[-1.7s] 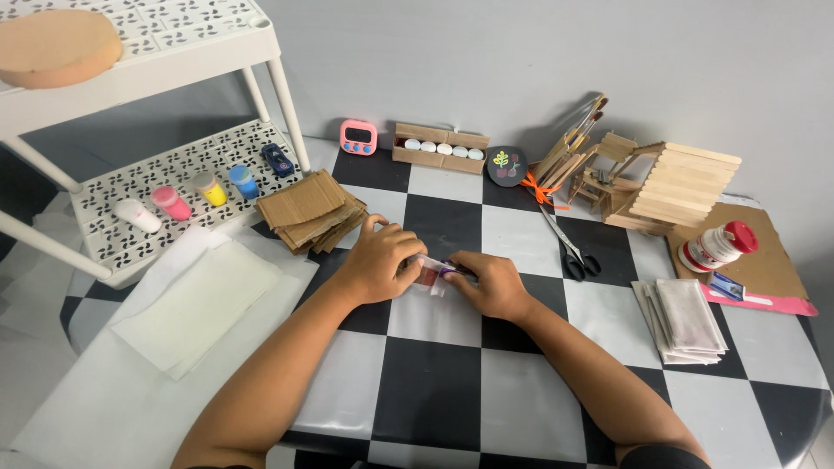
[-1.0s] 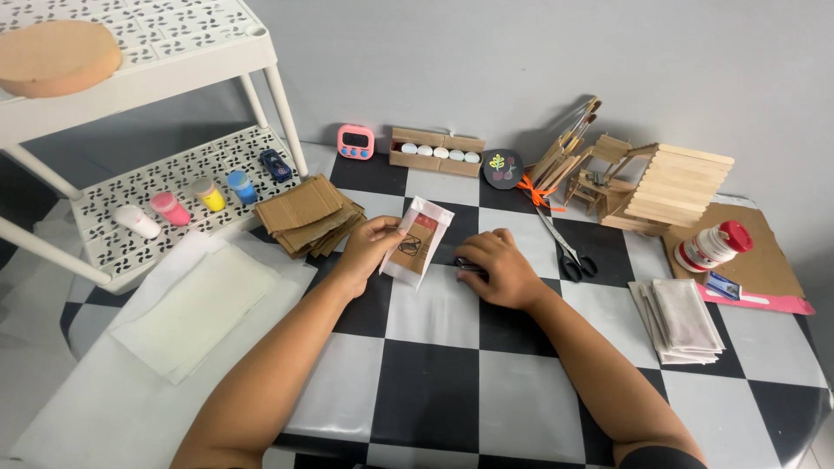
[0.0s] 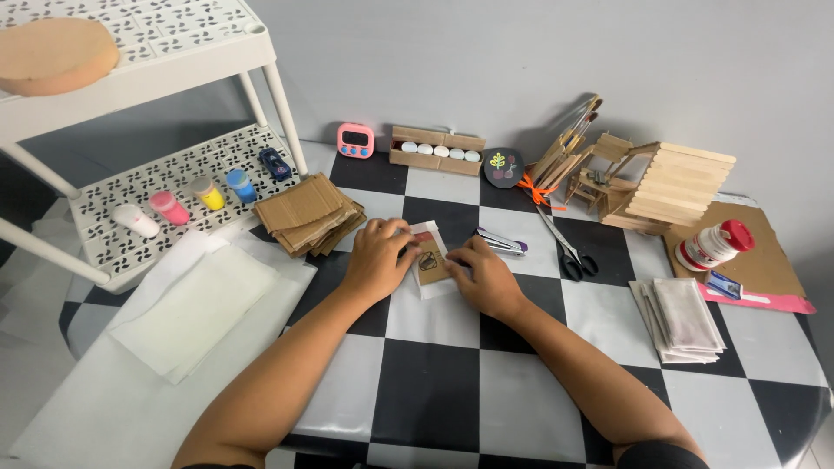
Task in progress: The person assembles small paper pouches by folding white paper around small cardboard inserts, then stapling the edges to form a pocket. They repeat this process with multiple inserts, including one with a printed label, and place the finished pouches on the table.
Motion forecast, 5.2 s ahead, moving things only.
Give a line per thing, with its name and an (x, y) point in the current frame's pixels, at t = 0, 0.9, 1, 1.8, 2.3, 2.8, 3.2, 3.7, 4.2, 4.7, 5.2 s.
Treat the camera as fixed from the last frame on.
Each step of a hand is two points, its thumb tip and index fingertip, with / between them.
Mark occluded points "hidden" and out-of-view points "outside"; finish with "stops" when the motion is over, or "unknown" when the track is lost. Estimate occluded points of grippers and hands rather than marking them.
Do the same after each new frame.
white paper pouch with printed cardboard insert: (429, 258) (430, 258) (429, 258) (430, 243) stops
left hand: (417, 250)/(411, 243) (417, 274)/(414, 258) (415, 277)/(416, 261) (411, 265)/(416, 248) (414, 265)/(414, 253) (407, 277)/(419, 253) (418, 278)/(416, 266) (412, 265)/(415, 264) (411, 262)/(416, 264) stops
right hand: (447, 264)/(449, 259) (459, 272)/(445, 267) (458, 275)/(444, 268) (451, 279)/(444, 265) (444, 281)/(446, 276) (445, 265)/(448, 267) (446, 263)/(447, 266) (447, 269)/(443, 266) (454, 264)/(442, 269) (448, 269)/(446, 266) (444, 278)/(445, 273)

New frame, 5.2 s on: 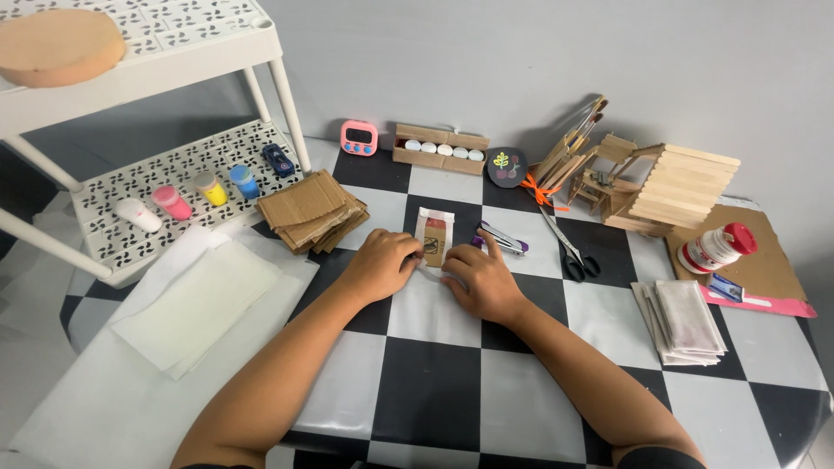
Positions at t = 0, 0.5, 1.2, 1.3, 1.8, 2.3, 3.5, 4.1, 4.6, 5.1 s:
white paper pouch with printed cardboard insert: (434, 240) (436, 240) (436, 239) (435, 239) (434, 235) (433, 236) (421, 217) (429, 218) (431, 224) (430, 226)
purple and silver stapler: (503, 238) (503, 238) (503, 238) (503, 238) (503, 238) (503, 238) (493, 233) (465, 252) stops
left hand: (417, 261)/(421, 257) (411, 272)/(419, 263) (418, 260)/(424, 252) (418, 260)/(423, 254) (417, 255)/(420, 254) (417, 253)/(408, 224) (417, 248)/(418, 235) (428, 252)/(426, 242) (430, 257)/(426, 250) (431, 260)/(425, 254)
right hand: (447, 277)/(447, 272) (449, 266)/(444, 268) (448, 264)/(444, 258) (447, 264)/(448, 263) (448, 259)/(452, 261) (451, 258)/(456, 248) (475, 242)/(498, 214) (450, 253)/(450, 234) (457, 250)/(452, 243) (451, 255)/(449, 245)

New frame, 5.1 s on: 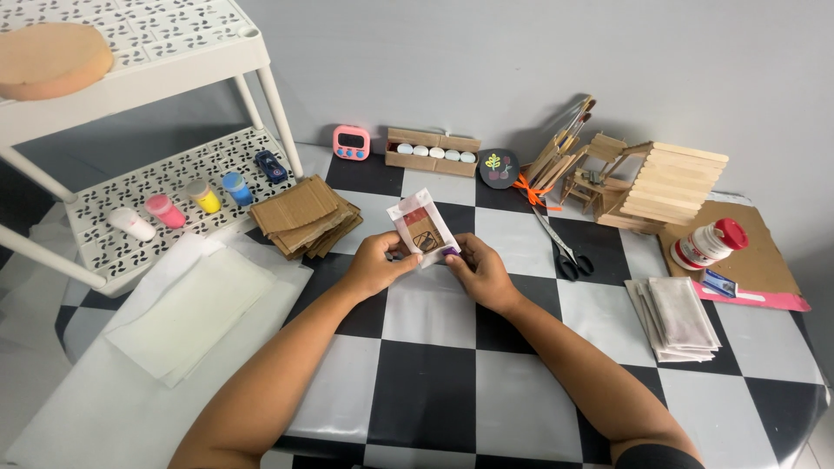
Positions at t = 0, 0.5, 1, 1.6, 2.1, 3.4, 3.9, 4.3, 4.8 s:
purple and silver stapler: (459, 255) (448, 267) (451, 267) (450, 266) (482, 234) (515, 220) (512, 223) (490, 219) (488, 214)
left hand: (424, 261)/(418, 256) (438, 257)/(431, 253) (436, 254)/(431, 244) (423, 247)/(422, 243) (411, 238)/(410, 236) (522, 228)/(523, 214) (506, 220)/(505, 199) (488, 203)/(481, 194) (489, 199)/(496, 191)
right hand: (444, 256)/(442, 246) (422, 265)/(432, 257) (427, 262)/(431, 257) (431, 267)/(439, 262) (471, 244)/(484, 222) (528, 210)/(522, 212) (562, 207)/(547, 207) (530, 227)/(515, 225) (498, 228)/(499, 192)

